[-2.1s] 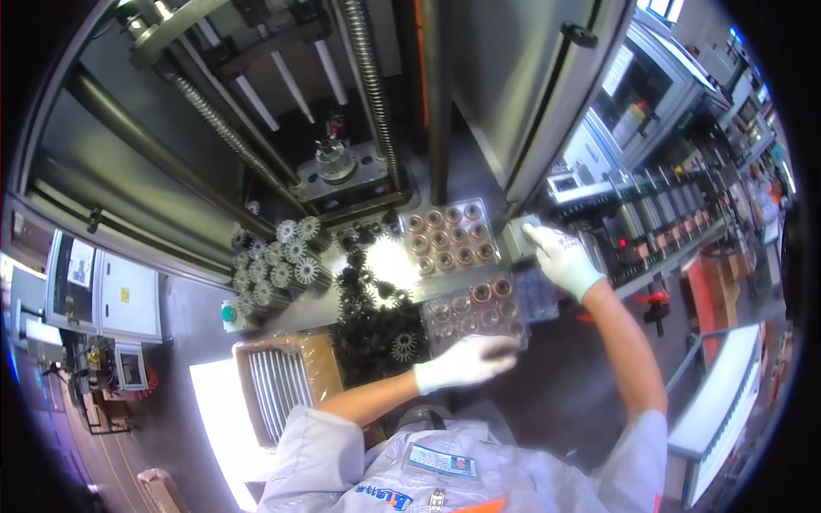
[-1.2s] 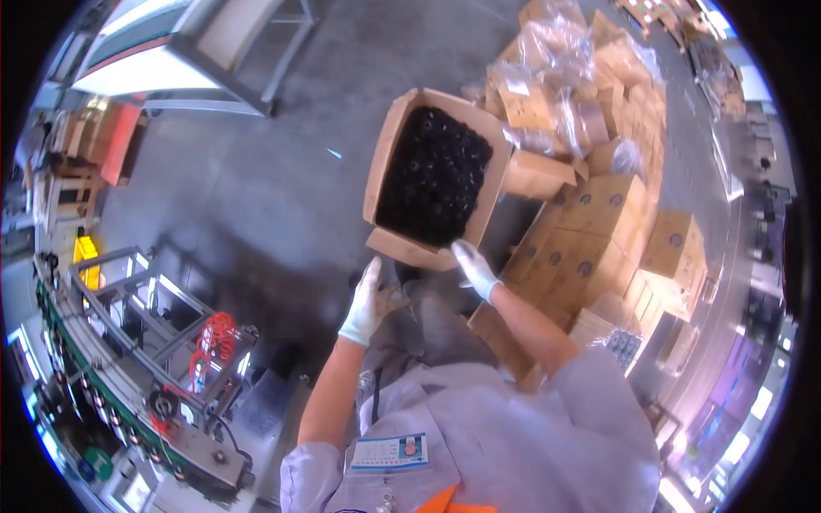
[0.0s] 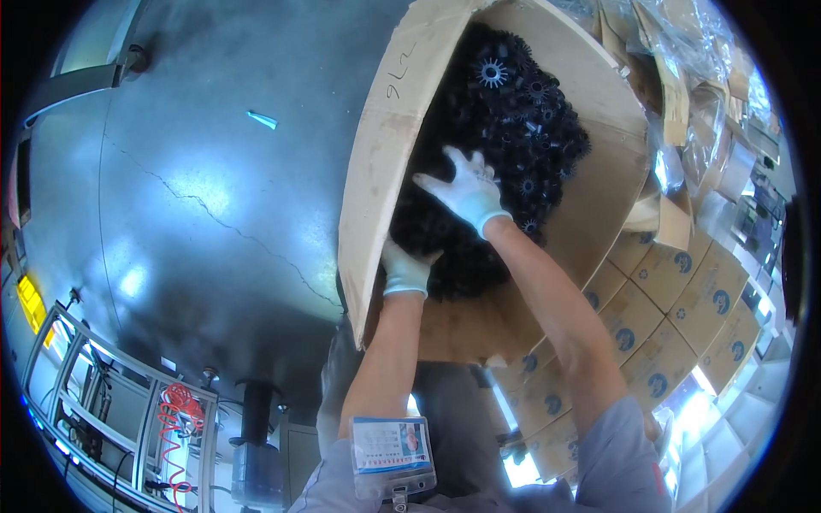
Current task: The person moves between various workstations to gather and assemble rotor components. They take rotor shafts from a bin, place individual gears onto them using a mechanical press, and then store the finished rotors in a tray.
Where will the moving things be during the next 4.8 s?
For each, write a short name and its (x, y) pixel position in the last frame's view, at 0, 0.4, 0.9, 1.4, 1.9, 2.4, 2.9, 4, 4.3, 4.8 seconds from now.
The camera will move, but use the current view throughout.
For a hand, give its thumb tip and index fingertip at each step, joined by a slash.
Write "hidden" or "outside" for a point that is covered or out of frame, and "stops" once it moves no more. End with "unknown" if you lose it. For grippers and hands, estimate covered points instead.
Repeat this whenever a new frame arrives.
handful of black plastic end caps: (430, 224) (428, 235) (436, 241) (454, 260) (549, 371) outside outside outside outside hidden
left hand: (380, 211)/(403, 211) (384, 214)/(414, 203) (397, 217)/(419, 204) (422, 238)/(441, 235) (489, 345)/(519, 320) outside outside outside outside outside
right hand: (420, 183)/(449, 150) (417, 205)/(446, 169) (416, 214)/(437, 178) (445, 245)/(469, 204) (551, 401)/(619, 317) unknown

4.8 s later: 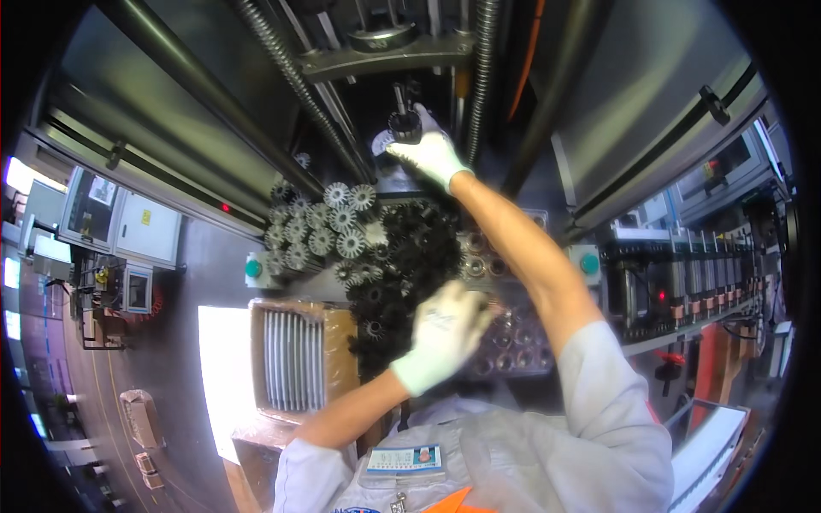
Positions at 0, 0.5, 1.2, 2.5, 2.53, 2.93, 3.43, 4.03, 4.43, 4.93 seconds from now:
assembled rotor with shaft: (405, 124) (450, 197) (653, 270) hidden hidden hidden hidden hidden hidden hidden
copper commutator ring: (488, 305) (398, 164) (397, 143) hidden hidden hidden hidden hidden hidden hidden
black plastic end cap: hidden hidden hidden hidden hidden (349, 336) (435, 251) (407, 116) hidden hidden
slotted steel rotor core: hidden hidden hidden (276, 263) (276, 263) (301, 257) (304, 272) (317, 230) (387, 116) (399, 98)
left hand: (482, 311)/(476, 302) (405, 175)/(400, 169) (406, 152)/(397, 146) (257, 277)/(253, 259) (260, 279)/(256, 259) (303, 278)/(297, 258) (307, 287)/(299, 271) (319, 251)/(296, 241) (391, 135)/(372, 117) (406, 105)/(394, 85)
right hand: (390, 150)/(414, 111) (439, 222)/(458, 192) (635, 273)/(644, 270) (337, 307)/(336, 306) (336, 313)/(335, 312) (358, 347)/(353, 343) (421, 260)/(414, 249) (417, 112)/(411, 101) (441, 172)/(442, 153) (455, 257)/(448, 241)

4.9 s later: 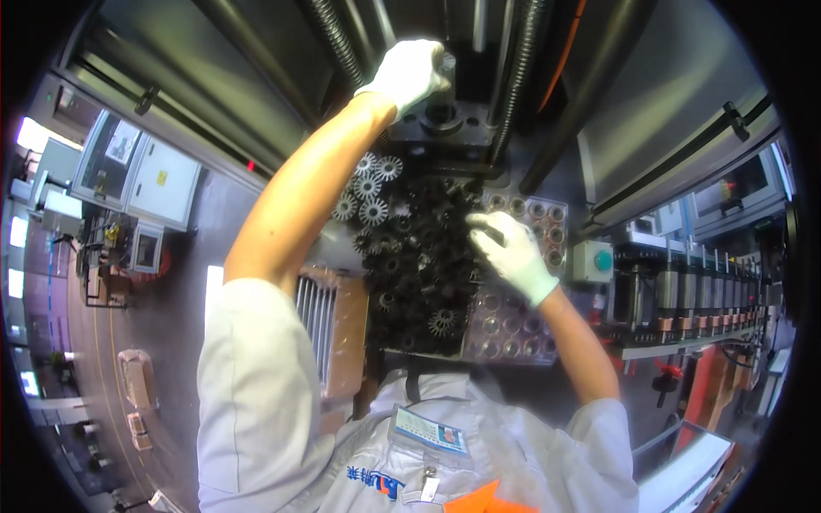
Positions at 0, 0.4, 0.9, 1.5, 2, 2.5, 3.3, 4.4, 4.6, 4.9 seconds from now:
copper commutator ring: (548, 300) (548, 300) (548, 300) (548, 300) (548, 300) (548, 300) (548, 300) (552, 296) (571, 298) (520, 248)
clear plastic tray: (511, 326) (511, 326) (511, 326) (511, 326) (511, 326) (511, 326) (511, 326) (511, 326) (532, 338) (549, 390)
slotted steel rotor core: (440, 77) (433, 108) (440, 111) (440, 111) (440, 111) (440, 111) (440, 111) (440, 111) (440, 111) hidden
black plastic end cap: hidden (399, 217) (357, 243) (339, 240) (441, 98) (438, 96) hidden hidden hidden hidden
steel rotor shaft: hidden hidden hidden (335, 304) (317, 327) (303, 273) (393, 10) hidden hidden hidden
left hand: (446, 84)/(436, 63) (440, 115)/(435, 97) (307, 310)/(304, 300) (345, 309)/(341, 289) (329, 341)/(330, 337) (321, 293)/(318, 278) outside/(414, 2) (541, 310)/(544, 299) (564, 301)/(562, 287) (512, 253)/(507, 250)
right hand: (477, 236)/(472, 220) (410, 246)/(400, 233) (369, 257)/(368, 256) (351, 249)/(346, 241) (459, 105)/(452, 100) (461, 99)/(446, 69) (571, 313)/(571, 296) (548, 326)/(558, 312) (567, 339)/(571, 323) (559, 408)/(561, 401)

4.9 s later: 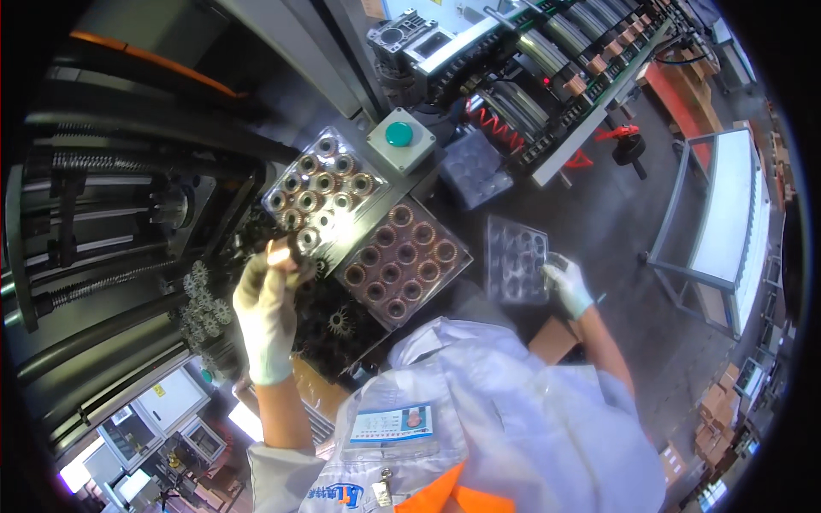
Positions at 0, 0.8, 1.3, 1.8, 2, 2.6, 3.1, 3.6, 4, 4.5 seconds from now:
copper commutator ring: (280, 253) (365, 317) (390, 329) (396, 328) (398, 329) (409, 352) (395, 342) (390, 321) (399, 311) (348, 375)
clear plastic tray: (517, 260) (473, 171) (473, 167) (473, 169) (476, 172) (477, 170) (469, 179) stops
left hand: (272, 270)/(283, 256) (361, 335)/(357, 324) (390, 344)/(382, 340) (398, 347)/(389, 346) (402, 348)/(393, 348) (415, 367)/(410, 360) (400, 344)/(400, 332) (396, 313)/(400, 305) (404, 302)/(408, 301) (355, 367)/(360, 359)
right hand: (543, 265)/(541, 255) (489, 201)/(505, 200) (474, 197)/(465, 172) (473, 193)/(460, 174) (477, 197)/(464, 176) (476, 192)/(461, 171) (460, 248)/(454, 215) (458, 246)/(462, 214) (461, 247)/(466, 215) (422, 251)/(407, 224)

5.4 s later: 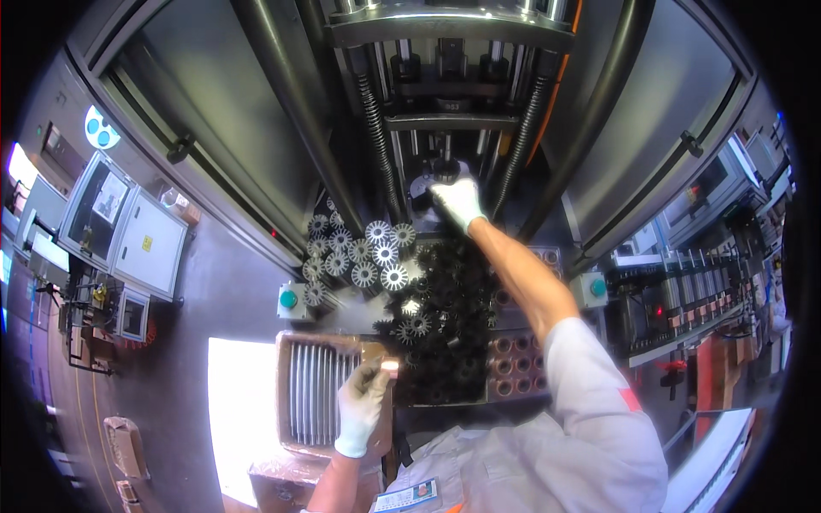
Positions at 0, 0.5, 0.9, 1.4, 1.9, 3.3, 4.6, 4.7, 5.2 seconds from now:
copper commutator ring: (389, 368) (441, 209) (454, 195) (456, 198) (445, 201) hidden hidden hidden hidden
slotted steel rotor core: (445, 177) (543, 297) (651, 296) hidden hidden hidden hidden hidden hidden
black plastic end cap: hidden hidden hidden hidden (443, 298) (447, 159) hidden hidden hidden
slotted steel rotor core: (314, 294) (314, 294) (314, 294) (314, 294) (314, 294) (358, 283) (448, 170) (445, 176) (450, 178)
black plastic end cap: hidden hidden hidden hidden hidden hidden (411, 294) (390, 291) (383, 300)
left hand: (385, 371)/(384, 364) (440, 213)/(433, 211) (443, 202)/(439, 195) (440, 220)/(441, 205) (286, 310)/(285, 296) (354, 306)/(338, 295) (445, 178)/(447, 160) (446, 192)/(445, 166) (326, 366)/(317, 346)
right hand: (427, 184)/(445, 168) (532, 318)/(546, 286) (640, 300)/(659, 293) (653, 309)/(663, 290) (453, 316)/(444, 293) (460, 158)/(453, 146) (422, 304)/(419, 297) (401, 309)/(401, 308) (391, 314)/(383, 311)

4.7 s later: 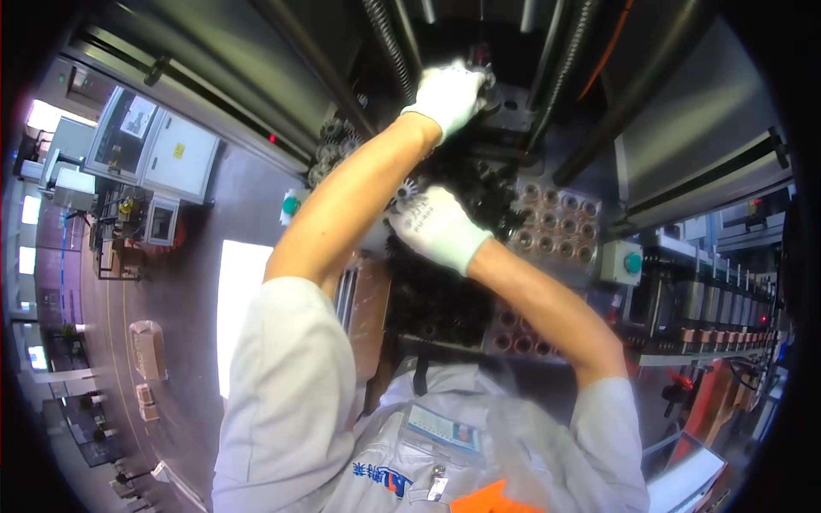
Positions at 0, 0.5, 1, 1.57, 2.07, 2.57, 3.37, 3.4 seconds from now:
black plastic end cap: (399, 205) (393, 215) (490, 75) (483, 76) hidden hidden hidden hidden
steel rotor shaft: hidden (321, 269) (312, 285) (315, 218) outside hidden hidden hidden
left hand: (480, 106)/(483, 77) (329, 276)/(324, 254) (323, 283)/(315, 275) (335, 237)/(329, 218) outside/(468, 11) outside (493, 352)/(493, 341) (496, 352)/(496, 341)
right hand: (408, 227)/(409, 227) (399, 231)/(392, 225) (512, 71)/(505, 57) (510, 99)/(489, 74) (573, 257)/(575, 231) (663, 296)/(674, 275) (582, 323)/(582, 307) (581, 324)/(581, 308)

